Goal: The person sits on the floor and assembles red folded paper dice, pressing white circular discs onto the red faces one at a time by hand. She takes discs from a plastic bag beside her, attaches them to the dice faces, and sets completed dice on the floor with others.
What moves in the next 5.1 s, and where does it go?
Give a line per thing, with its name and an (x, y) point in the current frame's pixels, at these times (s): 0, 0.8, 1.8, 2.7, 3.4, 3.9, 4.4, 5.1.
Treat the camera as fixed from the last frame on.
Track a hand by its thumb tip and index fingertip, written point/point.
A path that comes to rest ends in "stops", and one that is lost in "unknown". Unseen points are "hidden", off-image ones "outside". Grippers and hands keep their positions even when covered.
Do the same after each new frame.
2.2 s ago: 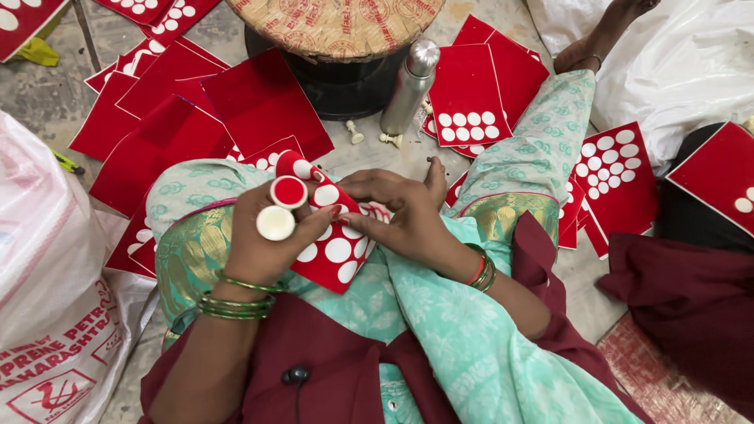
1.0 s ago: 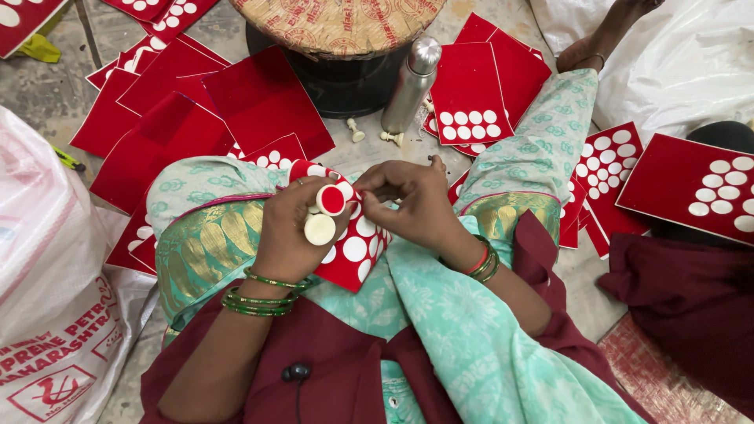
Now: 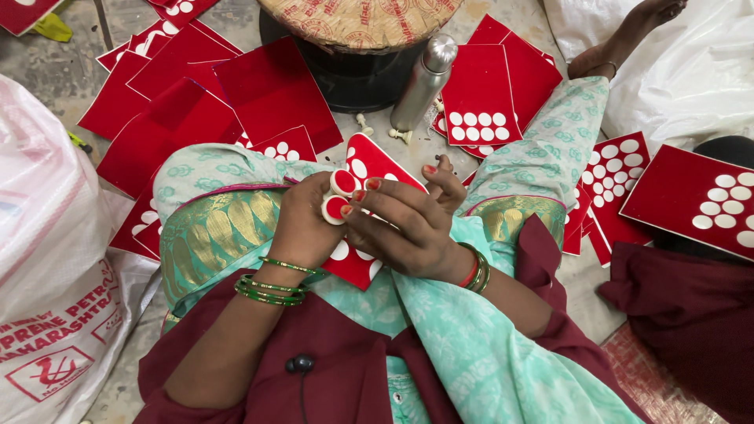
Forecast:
red felt sticker sheet, mostly white circles: (371, 188) (360, 199) (373, 208) (358, 178) (375, 185) (376, 183) (385, 171) (377, 162)
bunch of white chess pieces: (339, 197) (328, 190) (332, 212) (232, 172) (236, 14) hidden hidden hidden
bunch of white chess pieces: hidden hidden hidden hidden hidden outside outside (310, 160)
left hand: (359, 206)/(351, 182) (349, 199)/(345, 182) (357, 213)/(346, 190) (267, 168)/(273, 165) (255, 7)/(245, 3) unknown
right hand: (343, 229)/(345, 217) (325, 251)/(312, 202) (351, 232)/(366, 169) (406, 153)/(408, 141) (420, 155)/(423, 148) (419, 164)/(421, 157) (430, 155)/(430, 150) (409, 136)/(410, 122)

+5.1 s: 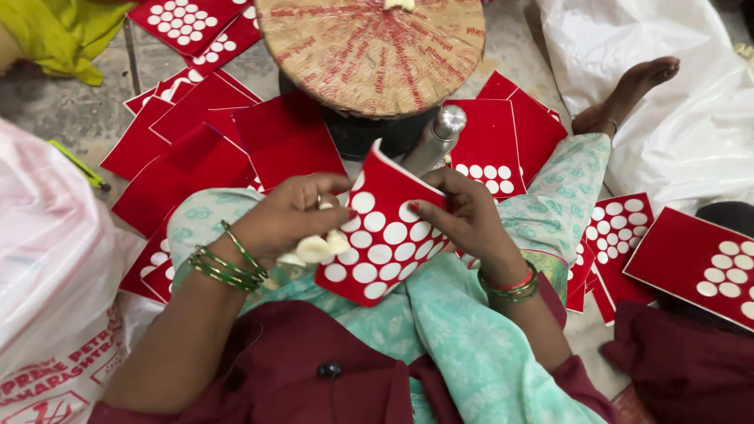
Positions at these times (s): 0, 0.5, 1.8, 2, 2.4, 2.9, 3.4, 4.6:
red felt sticker sheet, mostly white circles: (383, 230) (356, 251) (342, 275) (342, 274) (351, 273) (375, 189) (376, 192) (387, 206)
bunch of white chess pieces: (318, 244) (281, 274) (278, 301) (279, 301) (287, 295) (287, 285) (291, 282) (304, 294)
left hand: (347, 215)/(363, 193) (315, 239)/(312, 251) (307, 276)/(311, 256) (309, 274)/(313, 255) (314, 274)/(318, 262) (299, 225)/(300, 229) (304, 226)/(311, 222) (318, 236)/(329, 233)
right hand: (415, 205)/(417, 191) (361, 205)/(353, 190) (325, 272)/(327, 259) (326, 272)/(328, 259) (343, 251)/(342, 250) (308, 275)/(306, 279) (307, 286)/(309, 283) (306, 296)/(315, 273)

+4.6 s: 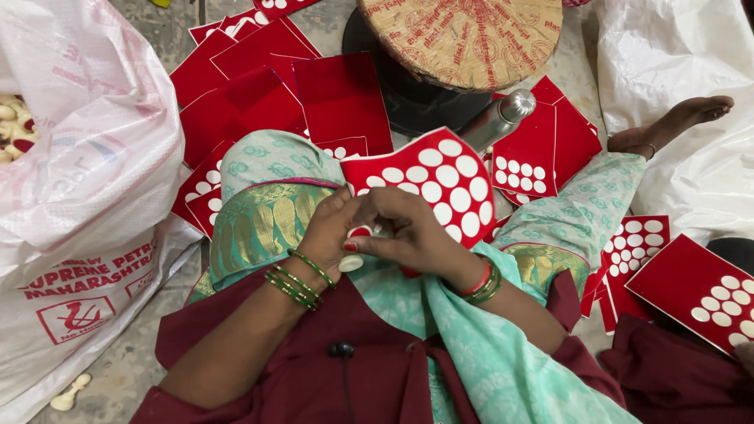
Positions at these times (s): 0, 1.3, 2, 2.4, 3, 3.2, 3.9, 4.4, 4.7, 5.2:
red felt sticker sheet, mostly white circles: (430, 183) (365, 198) (583, 217) outside hidden hidden hidden hidden hidden hidden
red felt sticker sheet with small white circles: (589, 282) (589, 282) (589, 282) (589, 282) (574, 294) (572, 291) (589, 291) (575, 286) (586, 280) (600, 279)
bunch of white chess pieces: (355, 245) (319, 225) (318, 230) (300, 224) (287, 226) (287, 229) (284, 229) (281, 229) (284, 228) (301, 215)
left hand: (362, 198)/(373, 197) (324, 196)/(328, 202) (330, 189)/(340, 199) (316, 183)/(312, 203) (305, 185)/(301, 203) (306, 186)/(300, 207) (305, 187)/(298, 207) (302, 188)/(296, 205) (304, 187)/(297, 207) (319, 175)/(314, 195)
right hand: (352, 248)/(363, 229) (309, 138)/(299, 72) (644, 224)/(667, 217) outside (568, 318)/(577, 326) (609, 325)/(587, 321) (633, 299)/(634, 298) (596, 299)/(608, 304) (623, 340)/(627, 316) (608, 314)/(600, 290)

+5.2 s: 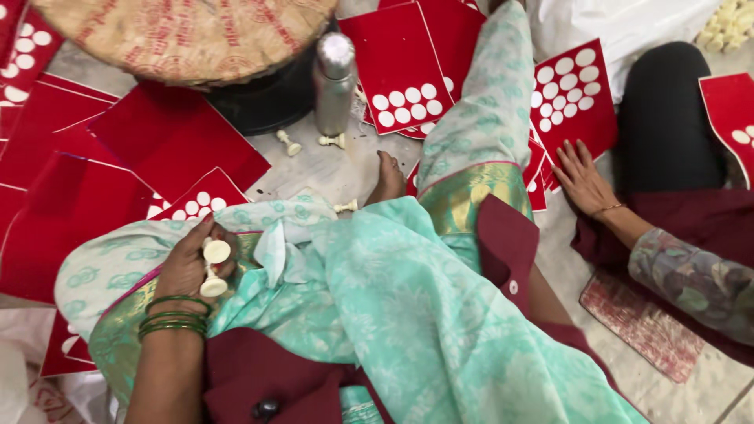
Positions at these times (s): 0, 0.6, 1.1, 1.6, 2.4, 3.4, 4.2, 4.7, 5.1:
red felt sticker sheet, partly used: (571, 100) (571, 100) (572, 103) (591, 95) (239, 186) (180, 183) (244, 211) (208, 174) (282, 226)
bunch of white chess pieces: (214, 267) (209, 276) (173, 292) (178, 286) (195, 239) (134, 272) (178, 276) (158, 274) (196, 315)
left hand: (208, 218)/(216, 241) (210, 223)/(214, 248) (186, 240)/(180, 270) (192, 236)/(187, 261) (197, 189)/(211, 165) (86, 188)/(113, 207) (139, 199)/(161, 217) (146, 210)/(108, 163) (234, 277)/(242, 271)
right hand: (568, 177)/(552, 159) (593, 111)/(606, 102) (591, 108)/(619, 89) (612, 90)/(616, 86) (274, 269)/(269, 264) (261, 279)/(245, 273) (274, 110)/(263, 23) (294, 91)/(276, 40) (272, 157)/(230, 123)

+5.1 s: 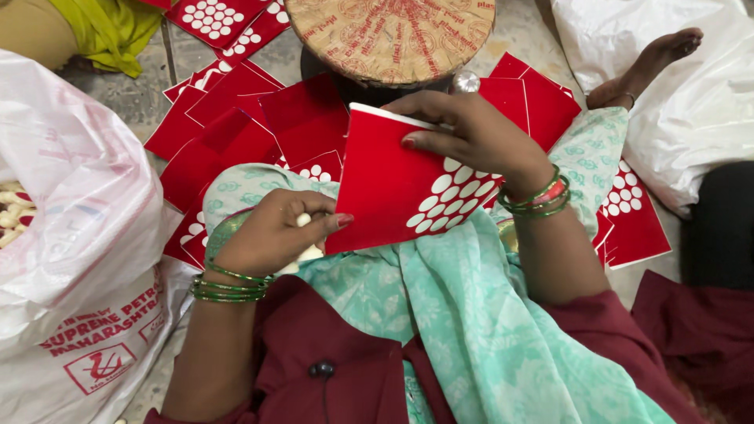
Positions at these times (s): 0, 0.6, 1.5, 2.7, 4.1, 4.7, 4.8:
red felt sticker sheet, partly used: (406, 183) (356, 197) (366, 237) (371, 243) (328, 214) (334, 218) (335, 218)
bunch of white chess pieces: (303, 241) (301, 259) (319, 267) (316, 287) (318, 274) (321, 279) (322, 279)
left hand: (342, 222)/(343, 225) (326, 223)/(330, 230) (344, 234)/(343, 241) (349, 272)/(346, 275) (335, 239)/(333, 242) (343, 250)/(339, 253) (345, 251)/(341, 254)
right hand: (409, 140)/(391, 109) (352, 216)/(354, 186) (360, 227)/(356, 224) (326, 197)/(323, 191) (350, 246)/(345, 225) (360, 242)/(350, 238) (364, 242)/(352, 237)

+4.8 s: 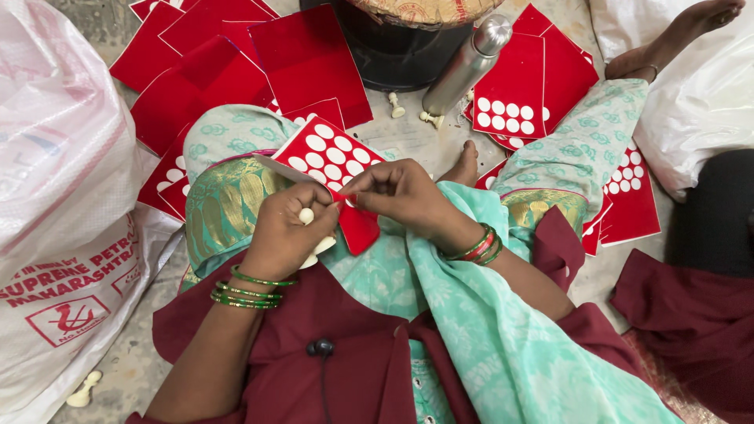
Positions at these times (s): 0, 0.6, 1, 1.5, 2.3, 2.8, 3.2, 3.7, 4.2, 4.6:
red felt sticker sheet, partly used: (330, 174) (338, 158) (339, 161) (340, 159) (330, 160) (342, 172) (338, 171) (352, 174) stops
bunch of white chess pieces: (313, 238) (334, 221) (338, 223) (340, 230) (302, 223) (319, 244) (330, 244) (336, 241) (332, 242) (327, 241)
left hand: (339, 211)/(334, 213) (335, 173)/(331, 177) (339, 174)/(337, 173) (341, 180)/(345, 176) (317, 163)/(320, 160) (346, 201)/(354, 196) (354, 210)/(358, 208) (362, 212)/(358, 213) stops
right hand: (359, 202)/(347, 196) (353, 222)/(354, 223) (349, 225)/(346, 225) (360, 238)/(345, 203) (383, 210)/(383, 168) (379, 226)/(374, 188) (367, 221)/(367, 190) (382, 204)/(373, 197) stops

